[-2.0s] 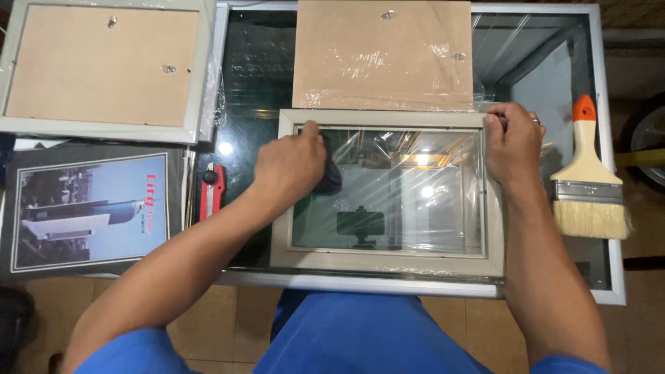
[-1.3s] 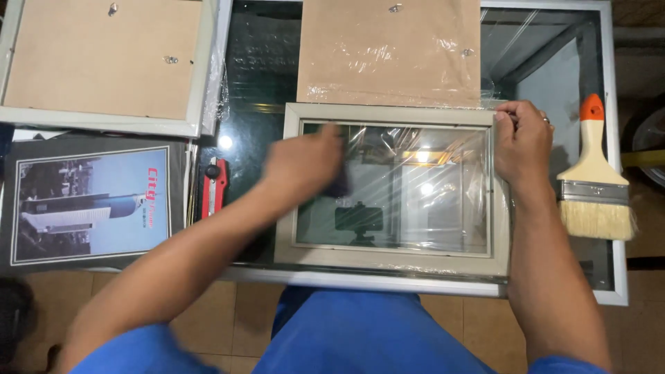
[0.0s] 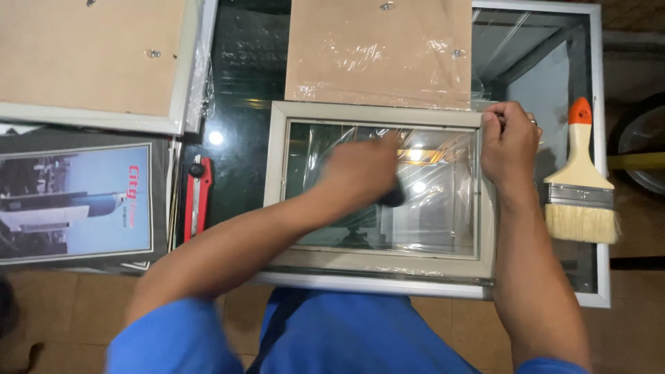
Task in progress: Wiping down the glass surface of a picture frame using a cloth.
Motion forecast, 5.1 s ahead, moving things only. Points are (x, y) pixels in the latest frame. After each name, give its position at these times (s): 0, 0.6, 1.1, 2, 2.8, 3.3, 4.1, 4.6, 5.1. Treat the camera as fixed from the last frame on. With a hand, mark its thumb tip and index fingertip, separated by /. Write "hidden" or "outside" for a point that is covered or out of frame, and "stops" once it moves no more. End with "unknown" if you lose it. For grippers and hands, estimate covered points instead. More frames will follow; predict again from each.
dark navy cloth: (391, 191) (316, 194) (465, 195) (469, 225) (459, 234) (323, 183) (447, 225) (410, 237) (406, 221)
left hand: (393, 159)/(384, 150) (310, 162)/(300, 160) (473, 156)/(469, 150) (471, 188)/(473, 182) (481, 199)/(467, 186) (313, 172)/(303, 158) (468, 208)/(465, 193) (328, 124)/(320, 102) (292, 110)/(287, 105)
right hand: (490, 118)/(488, 116) (493, 120)/(491, 115) (487, 118)/(488, 114) (486, 117)/(487, 113) (483, 116)/(487, 118) (487, 119)/(489, 118) (500, 111)/(486, 115) (403, 255)/(398, 218) (389, 251)/(397, 200)

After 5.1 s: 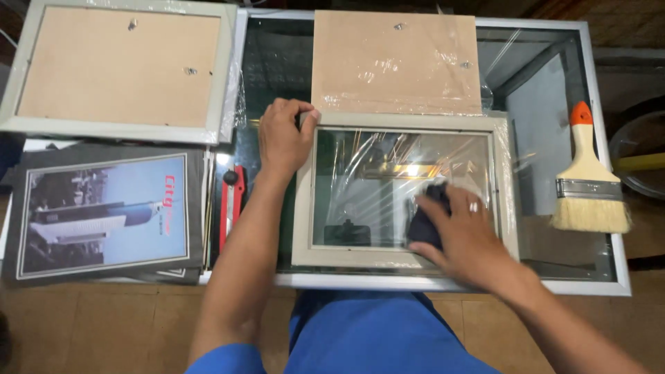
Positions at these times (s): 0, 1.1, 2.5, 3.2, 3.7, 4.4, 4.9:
dark navy cloth: (428, 220) (469, 191) (451, 146) (472, 222) (358, 203) (406, 154) (334, 142)
right hand: (413, 250)/(418, 200) (457, 207)/(461, 176) (442, 154)/(466, 135) (507, 248)/(463, 229) (365, 223)/(350, 191) (412, 161)/(411, 136) (336, 162)/(330, 141)

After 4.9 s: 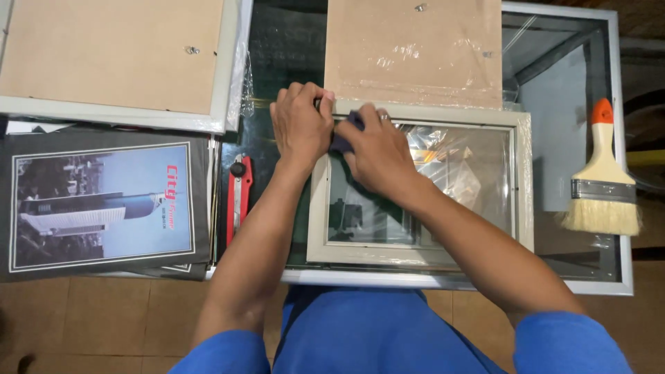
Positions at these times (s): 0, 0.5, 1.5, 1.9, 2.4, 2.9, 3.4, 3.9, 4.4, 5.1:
dark navy cloth: (346, 133) (447, 154) (456, 182) (367, 143) (358, 135) (492, 144) (360, 162) (367, 148) (449, 147) (385, 175)
right hand: (348, 154)/(342, 133) (436, 162)/(451, 142) (463, 202)/(456, 161) (380, 164)/(362, 135) (360, 161)/(351, 125) (485, 153)/(496, 130) (362, 179)/(352, 150) (359, 177)/(352, 138) (426, 169)/(447, 131) (368, 208)/(371, 170)

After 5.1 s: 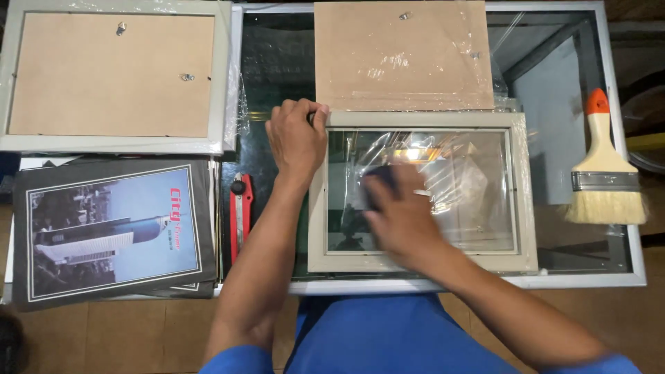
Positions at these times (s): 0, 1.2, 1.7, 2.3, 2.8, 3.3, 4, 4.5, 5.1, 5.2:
dark navy cloth: (380, 185) (432, 140) (489, 145) (485, 161) (346, 150) (400, 143) (455, 161) (447, 201) (411, 142) (468, 142)
right hand: (366, 219)/(366, 181) (412, 162)/(417, 133) (470, 162)/(482, 135) (474, 177)/(481, 151) (348, 178)/(339, 151) (387, 167)/(391, 140) (443, 184)/(444, 156) (449, 226)/(435, 196) (409, 168)/(398, 142) (468, 164)/(458, 140)

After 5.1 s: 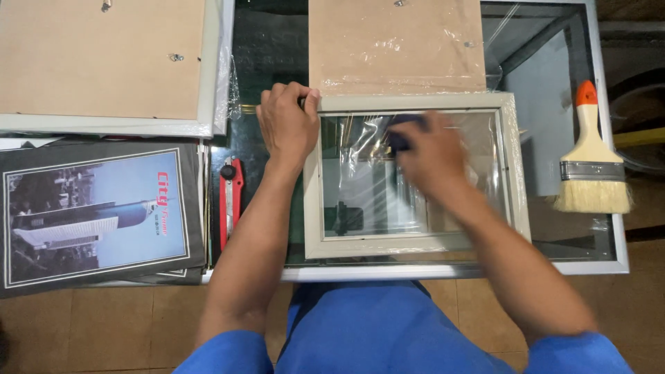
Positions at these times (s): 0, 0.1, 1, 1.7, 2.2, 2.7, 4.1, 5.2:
dark navy cloth: (406, 131) (463, 131) (389, 213) (345, 126) (344, 173) (345, 231) (333, 197) (470, 131)
right hand: (404, 157)/(394, 131) (462, 153)/(453, 129) (407, 234)/(396, 229) (345, 146)/(339, 125) (346, 184)/(341, 172) (352, 250)/(346, 237) (342, 219)/(330, 201) (459, 141)/(472, 119)

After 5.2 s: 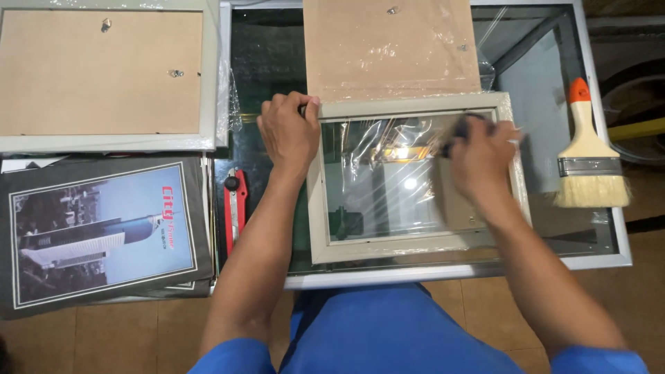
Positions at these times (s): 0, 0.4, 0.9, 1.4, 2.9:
dark navy cloth: (465, 132) (334, 136) (377, 192) (376, 136) (393, 160)
left hand: (317, 103)/(310, 107) (317, 104)/(310, 108) (303, 90)/(297, 84) (372, 124)/(365, 121) (389, 145)/(381, 132)
right hand: (456, 143)/(467, 121) (336, 156)/(330, 136) (378, 197)/(367, 158) (365, 186)/(377, 125) (394, 168)/(400, 126)

